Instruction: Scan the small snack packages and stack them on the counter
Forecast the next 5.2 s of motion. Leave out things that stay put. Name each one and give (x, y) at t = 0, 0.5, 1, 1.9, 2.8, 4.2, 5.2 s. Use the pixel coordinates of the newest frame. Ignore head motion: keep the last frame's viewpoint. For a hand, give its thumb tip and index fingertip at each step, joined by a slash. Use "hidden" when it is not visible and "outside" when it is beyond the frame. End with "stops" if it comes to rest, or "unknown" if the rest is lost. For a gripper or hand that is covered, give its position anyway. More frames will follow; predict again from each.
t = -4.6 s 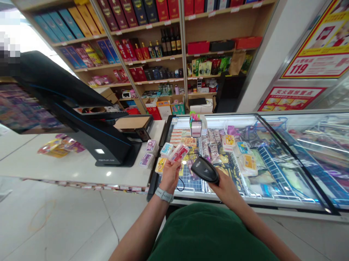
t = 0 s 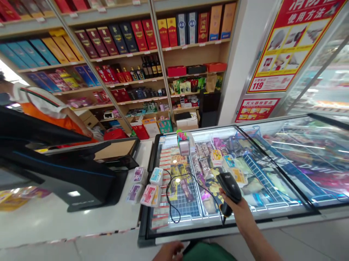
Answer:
black handheld barcode scanner: (230, 187) (232, 204) (243, 202) (248, 206) (242, 206) (221, 196) (200, 202)
clear pack with yellow label: (217, 154) (217, 154) (217, 154) hidden hidden (183, 185) (180, 180)
right hand: (222, 194)/(221, 190) (220, 209)/(222, 202) (232, 207)/(232, 201) (237, 210)/(236, 205) (231, 210)/(231, 205) (213, 203)/(214, 198) (205, 216)/(201, 201)

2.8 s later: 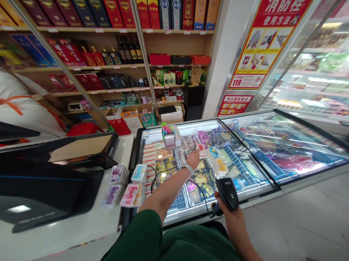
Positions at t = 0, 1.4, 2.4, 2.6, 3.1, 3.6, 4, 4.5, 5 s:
black handheld barcode scanner: (227, 194) (209, 187) (188, 195) (186, 196) stops
clear pack with yellow label: hidden (169, 180) (166, 176) (165, 177) (163, 176) (163, 178) (152, 180) (77, 209) (111, 189)
left hand: (198, 156)/(200, 151) (169, 186)/(167, 178) (163, 187)/(162, 169) (162, 188)/(162, 169) (158, 188)/(158, 170) (158, 189)/(158, 170) (149, 186)/(146, 172) (78, 215)/(69, 209) (108, 193)/(103, 185)
right hand: (218, 199)/(217, 193) (201, 195)/(202, 189) (193, 208)/(189, 194) (193, 209)/(188, 195) (192, 210)/(187, 200) stops

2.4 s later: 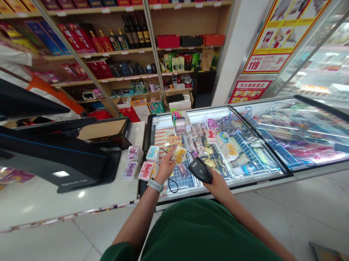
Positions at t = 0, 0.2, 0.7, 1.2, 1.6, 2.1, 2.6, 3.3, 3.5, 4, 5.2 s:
black handheld barcode scanner: (200, 170) (198, 172) (197, 173) (197, 172) (198, 172) (197, 172) (197, 173) (201, 172) (199, 172) (200, 172) (208, 167)
clear pack with yellow label: (179, 154) (178, 154) (176, 154) (176, 155) (166, 157) (105, 176) (131, 162) (124, 161) (128, 164) (128, 160) (128, 167)
left hand: (177, 163)/(176, 147) (176, 163)/(176, 147) (173, 163)/(171, 148) (172, 164)/(171, 148) (164, 162)/(160, 150) (106, 180)/(98, 175) (128, 165)/(124, 159) (123, 164)/(119, 158) (124, 166)/(121, 161) (124, 162)/(121, 157) (126, 167)/(120, 163)
right hand: (205, 181)/(201, 170) (204, 182)/(200, 170) (203, 183)/(199, 175) (204, 183)/(199, 174) (203, 181)/(200, 173) (202, 182)/(199, 172) (202, 183)/(199, 174) (205, 181)/(202, 173) (203, 180)/(201, 172) (203, 180)/(201, 171) (209, 175)/(209, 169)

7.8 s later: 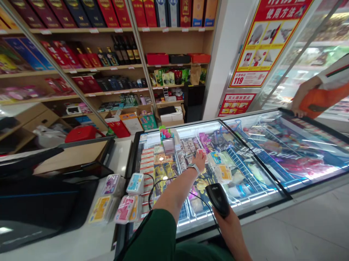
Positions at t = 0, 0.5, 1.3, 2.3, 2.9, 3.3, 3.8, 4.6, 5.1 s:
black handheld barcode scanner: (218, 199) (217, 201) (213, 203) (197, 210) (189, 220) (187, 220) (184, 220) stops
clear pack with red label: (201, 154) (204, 154) (194, 171) (165, 194) (155, 193) (158, 191) (156, 192) (155, 192) (136, 200)
left hand: (205, 164)/(206, 156) (205, 162)/(204, 154) (192, 171)/(191, 162) (164, 208)/(159, 191) (151, 209)/(147, 193) (153, 208)/(148, 192) (152, 207)/(147, 193) (151, 208)/(146, 193) (138, 214)/(126, 203)
right hand: (215, 208)/(217, 203) (214, 209)/(216, 204) (212, 214)/(213, 205) (197, 224)/(197, 211) (191, 237)/(189, 220) (189, 240)/(187, 218) (189, 239)/(185, 218) (187, 237)/(184, 219) (184, 237)/(183, 220)

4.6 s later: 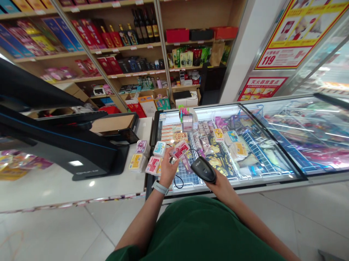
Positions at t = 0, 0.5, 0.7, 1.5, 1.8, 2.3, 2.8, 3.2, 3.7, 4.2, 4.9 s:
black handheld barcode scanner: (203, 170) (203, 170) (202, 170) (202, 171) (202, 171) (204, 171) (206, 170) (208, 170) (212, 170) (217, 169) (227, 170)
clear pack with red label: (180, 150) (165, 155) (154, 161) (157, 149) stops
left hand: (178, 160)/(174, 148) (168, 163)/(158, 154) (157, 165)/(147, 160) (160, 155)/(152, 152) (160, 155)/(152, 152) (160, 155)/(151, 149) (164, 153)/(155, 146) (169, 152)/(164, 145) (181, 155)/(178, 147) (193, 156)/(192, 147) (215, 149)/(216, 140)
right hand: (207, 180)/(204, 170) (205, 180)/(203, 171) (204, 179)/(202, 171) (205, 180)/(203, 171) (204, 180)/(203, 172) (207, 180)/(205, 172) (208, 180)/(207, 171) (211, 180)/(208, 171) (214, 180)/(212, 171) (218, 179)/(217, 170) (228, 178)/(226, 171)

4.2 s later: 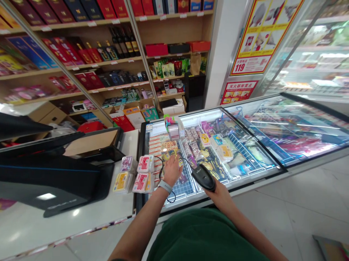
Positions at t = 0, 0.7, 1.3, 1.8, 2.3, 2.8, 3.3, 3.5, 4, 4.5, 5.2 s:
black handheld barcode scanner: (203, 178) (214, 176) (216, 173) (215, 172) (216, 173) (211, 175) (205, 175) (203, 175) (201, 176) (198, 176) (195, 180)
clear pack with yellow label: (205, 138) (205, 138) (205, 138) (204, 141) (203, 147) (203, 154) (191, 157) (186, 159) (177, 167) (172, 172) (170, 168)
left hand: (181, 166)/(179, 157) (202, 155)/(202, 146) (206, 149)/(207, 138) (204, 151)/(206, 144) (208, 155)/(206, 142) (205, 163)/(202, 152) unknown
right hand: (206, 187)/(204, 178) (215, 185)/(213, 177) (217, 180)/(216, 175) (214, 179)/(215, 174) (215, 181)/(215, 174) (210, 182)/(211, 177) (205, 184)/(206, 177) (203, 185)/(204, 177) (201, 186)/(201, 177) (199, 187)/(198, 178) (198, 190)/(196, 180)

